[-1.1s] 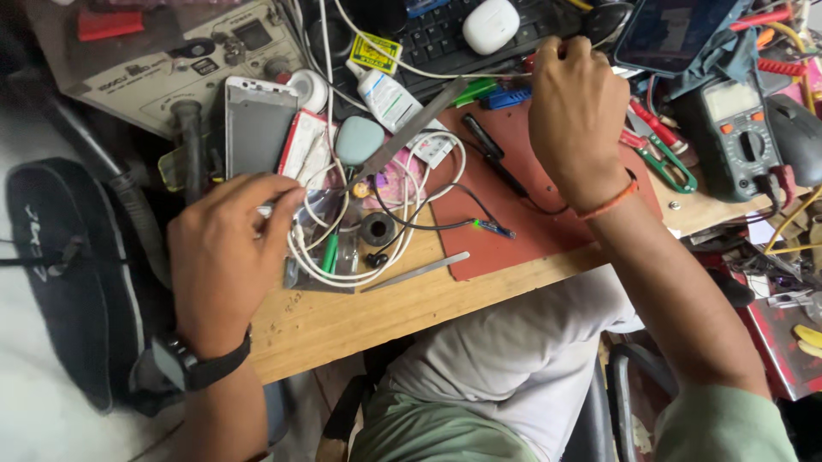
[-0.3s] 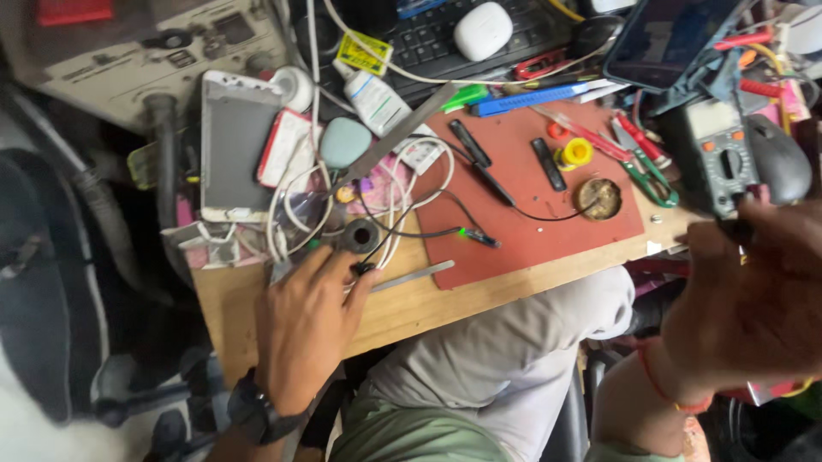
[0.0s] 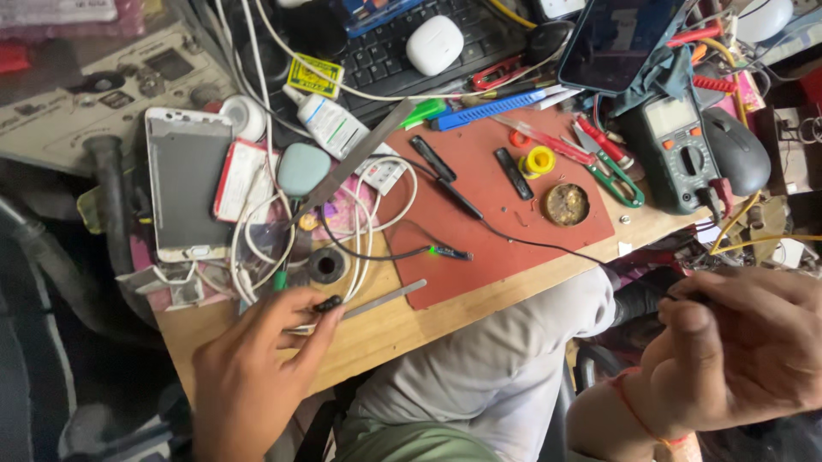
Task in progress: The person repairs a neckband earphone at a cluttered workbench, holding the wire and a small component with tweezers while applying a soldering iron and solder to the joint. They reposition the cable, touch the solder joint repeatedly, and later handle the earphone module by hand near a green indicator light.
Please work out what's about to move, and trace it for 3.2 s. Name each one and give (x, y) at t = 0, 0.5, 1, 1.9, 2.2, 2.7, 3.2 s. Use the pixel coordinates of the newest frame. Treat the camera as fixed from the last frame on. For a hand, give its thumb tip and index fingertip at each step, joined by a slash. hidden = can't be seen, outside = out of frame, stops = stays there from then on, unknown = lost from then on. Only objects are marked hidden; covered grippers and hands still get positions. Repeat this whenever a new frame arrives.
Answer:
black neckband earphone with wired earbuds: (329, 304) (503, 173) (487, 142) (458, 179) (458, 181) (449, 187) (459, 190)
left hand: (338, 311)/(318, 295) (514, 174)/(546, 132) (475, 115)/(464, 81) (427, 140)/(432, 112) (436, 152)/(431, 107) (430, 138)/(440, 111) (430, 144)/(447, 110)
right hand: (685, 288)/(714, 288) (629, 202)/(658, 199) (502, 114)/(515, 114) (501, 136)/(475, 145) (464, 156)/(470, 144) (436, 143)/(446, 138) (432, 163)/(447, 148)

